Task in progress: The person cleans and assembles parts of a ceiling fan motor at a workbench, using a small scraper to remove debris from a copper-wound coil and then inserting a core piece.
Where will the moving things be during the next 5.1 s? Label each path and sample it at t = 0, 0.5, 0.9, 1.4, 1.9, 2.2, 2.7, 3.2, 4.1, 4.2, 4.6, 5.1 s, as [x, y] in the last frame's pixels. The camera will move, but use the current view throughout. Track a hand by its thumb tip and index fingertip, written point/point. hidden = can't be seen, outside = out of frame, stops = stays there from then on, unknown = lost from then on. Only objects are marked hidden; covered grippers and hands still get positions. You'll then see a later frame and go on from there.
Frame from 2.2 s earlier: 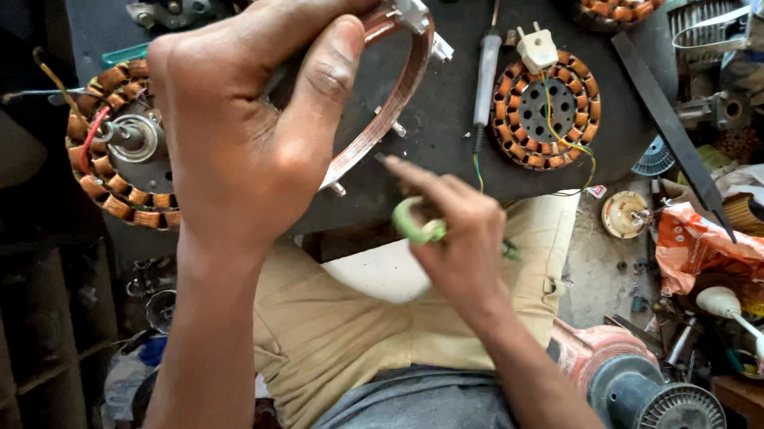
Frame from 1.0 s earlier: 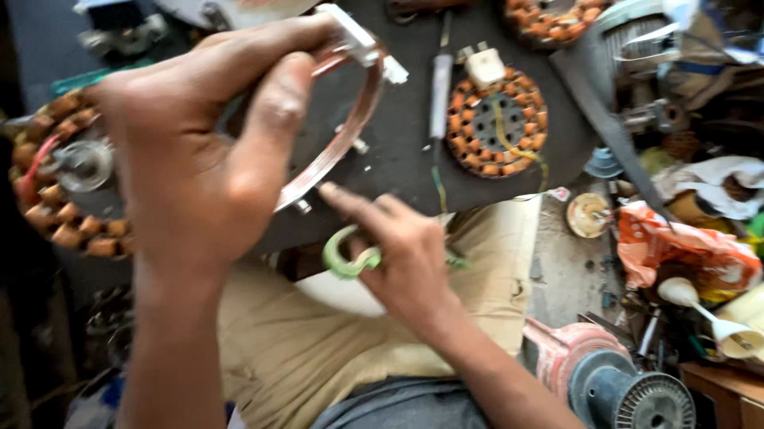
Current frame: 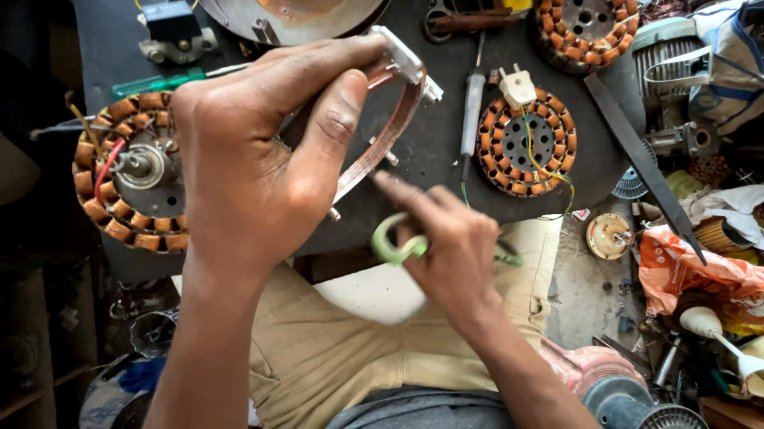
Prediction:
reddish metal rotor ring: [358, 133] [349, 135] [342, 135] [370, 137] [460, 104] [410, 126] [407, 131] [367, 149] [355, 159] [355, 157] [364, 169] [355, 168]
green-handled scissors: [415, 245] [393, 264] [432, 259] [448, 244] [407, 248] [392, 267] [391, 274] [390, 280] [395, 278] [386, 289] [408, 268] [405, 260]
left hand: [342, 82]/[362, 50] [326, 86]/[356, 44] [329, 110]/[294, 51] [382, 171]/[312, 85] [470, 106]/[478, 15] [423, 80]/[432, 14] [415, 82]/[416, 42] [310, 155]/[309, 104] [284, 193]/[284, 135] [282, 203]/[281, 140] [296, 219]/[296, 159] [290, 224]/[285, 160]
right hand: [405, 225]/[382, 173] [385, 246]/[354, 195] [402, 219]/[395, 192] [414, 224]/[429, 201] [392, 247]/[381, 206] [362, 251]/[359, 201] [371, 259]/[359, 201] [374, 257]/[358, 206] [380, 259]/[364, 205] [368, 274]/[351, 220] [385, 254]/[370, 204] [385, 251]/[366, 205]

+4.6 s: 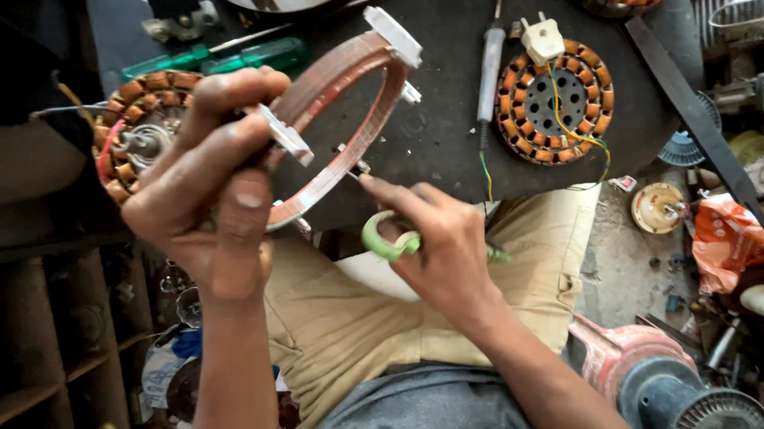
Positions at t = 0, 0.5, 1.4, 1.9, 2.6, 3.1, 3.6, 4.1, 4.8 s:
reddish metal rotor ring: [332, 131] [322, 130] [320, 125] [323, 124] [315, 127] [319, 123] [321, 120] [308, 129] [290, 118]
green-handled scissors: [406, 242] [403, 234] [403, 249] [401, 249] [407, 243] [407, 265] [393, 264] [392, 256] [388, 229]
left hand: [250, 187]/[256, 122] [246, 193]/[244, 122] [239, 195]/[242, 131] [236, 179]/[231, 109] [228, 171]/[226, 102] [239, 165]/[237, 100] [238, 172]/[239, 105] [231, 170]/[237, 99] [240, 157]/[246, 103]
right hand: [384, 227]/[363, 173] [383, 224]/[359, 174] [386, 232]/[360, 178] [385, 229]/[359, 181] [390, 228]/[363, 178] [379, 245]/[354, 198] [377, 237]/[353, 187] [374, 231]/[345, 185] [365, 203]/[345, 168]

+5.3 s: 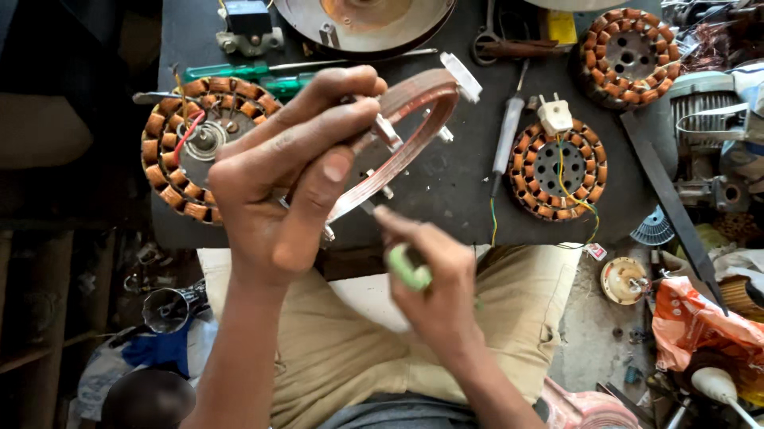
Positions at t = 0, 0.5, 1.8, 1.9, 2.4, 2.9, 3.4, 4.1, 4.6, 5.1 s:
reddish metal rotor ring: [384, 143] [387, 131] [441, 130] [435, 133] [414, 133] [429, 135] [417, 135] [484, 115] [519, 108] [485, 120]
green-handled scissors: [413, 272] [436, 262] [433, 262] [425, 272] [440, 268] [437, 261] [435, 259] [419, 267] [426, 262] [421, 268]
left hand: [346, 150]/[358, 104] [350, 135]/[364, 95] [404, 140]/[418, 103] [405, 136]/[417, 104] [373, 131]/[377, 85] [390, 139]/[395, 101] [378, 133]/[384, 95] [452, 127]/[478, 93] [490, 114]/[516, 76] [485, 90]/[509, 48]
right hand: [396, 249]/[382, 209] [413, 227]/[404, 192] [421, 236]/[412, 190] [412, 248]/[398, 199] [427, 248]/[412, 198] [426, 238]/[416, 191] [421, 237]/[410, 189] [414, 239]/[407, 188] [420, 241]/[415, 198] [411, 245]/[410, 192]

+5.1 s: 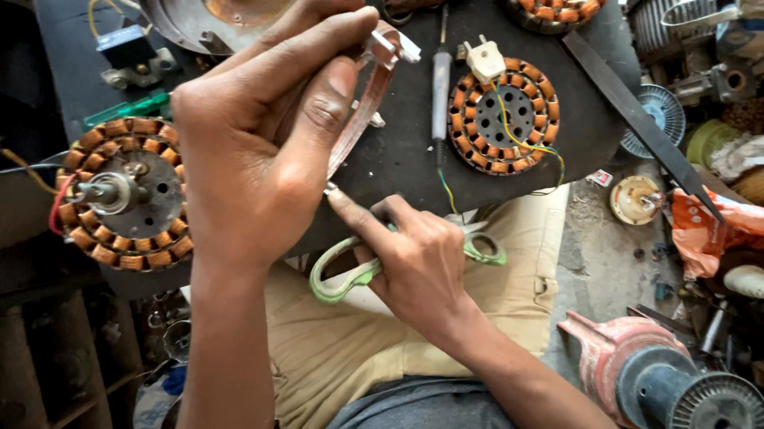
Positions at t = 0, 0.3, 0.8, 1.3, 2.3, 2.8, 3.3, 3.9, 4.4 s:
reddish metal rotor ring: [356, 105] [355, 102] [346, 106] [309, 161] [307, 150] [308, 140] [297, 153] [292, 153] [269, 153]
green-handled scissors: [368, 269] [365, 264] [371, 265] [369, 273] [401, 225] [405, 236] [397, 237] [394, 249] [399, 255]
left hand: [340, 70]/[352, 11] [338, 70]/[349, 14] [331, 68]/[342, 8] [258, 192]/[260, 136] [297, 194]/[289, 154] [292, 167]/[282, 125] [251, 184]/[250, 129] [248, 177]/[243, 122] [213, 176]/[208, 120]
right hand: [356, 245]/[332, 193] [358, 241]/[333, 189] [360, 239]/[332, 188] [355, 256]/[327, 206] [371, 202]/[361, 175] [381, 208]/[360, 174] [375, 226]/[351, 178] [376, 236]/[348, 187] [380, 239]/[351, 198]

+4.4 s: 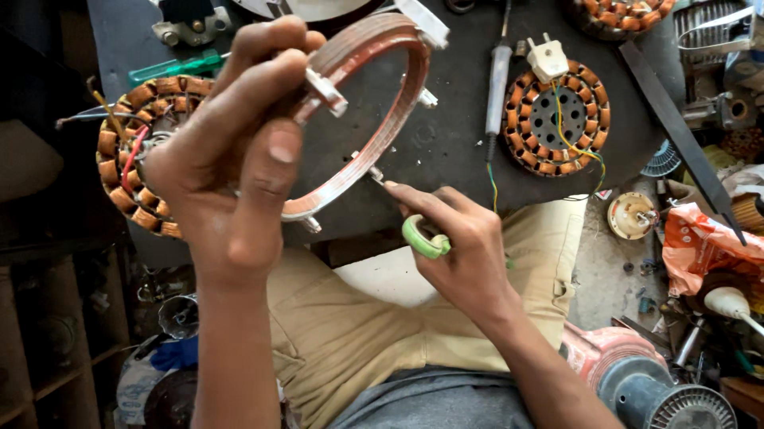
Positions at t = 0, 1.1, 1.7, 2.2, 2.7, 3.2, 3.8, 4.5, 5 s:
reddish metal rotor ring: [351, 117] [413, 130] [420, 123] [418, 124] [422, 121] [416, 123] [411, 123] [425, 106] [440, 87]
green-handled scissors: [434, 242] [427, 251] [429, 238] [422, 250] [429, 239] [433, 236] [430, 236] [457, 232] [424, 230]
left hand: [294, 134]/[291, 75] [378, 195]/[379, 151] [379, 187]/[383, 148] [381, 183]/[386, 142] [383, 185]/[383, 142] [379, 187]/[379, 147] [373, 191]/[370, 140] [389, 148]/[394, 104] [410, 107]/[423, 62]
right hand: [414, 225]/[393, 180] [407, 226]/[386, 182] [407, 221]/[394, 175] [402, 230]/[388, 184] [407, 221]/[395, 173] [410, 218]/[396, 174] [410, 220]/[394, 176] [439, 213]/[424, 164] [409, 216]/[394, 168]

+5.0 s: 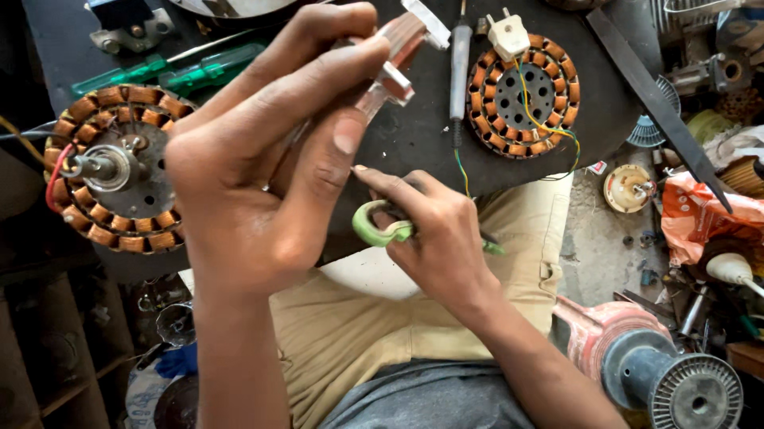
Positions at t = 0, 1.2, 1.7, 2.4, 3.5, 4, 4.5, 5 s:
reddish metal rotor ring: [377, 86] [372, 105] [342, 65] [340, 61] [335, 66] [346, 68] stops
green-handled scissors: [398, 230] [412, 215] [408, 211] [407, 219] [415, 194] [414, 205] [415, 200] [411, 231]
left hand: [349, 109]/[354, 61] [342, 107]/[346, 49] outside outside/[341, 5] outside outside outside outside
right hand: [382, 216]/[360, 169] [397, 205]/[373, 157] [389, 196]/[375, 154] [395, 207]/[373, 157] [400, 182]/[385, 136] [392, 189]/[378, 147] [400, 189]/[382, 144] [392, 217]/[369, 173]

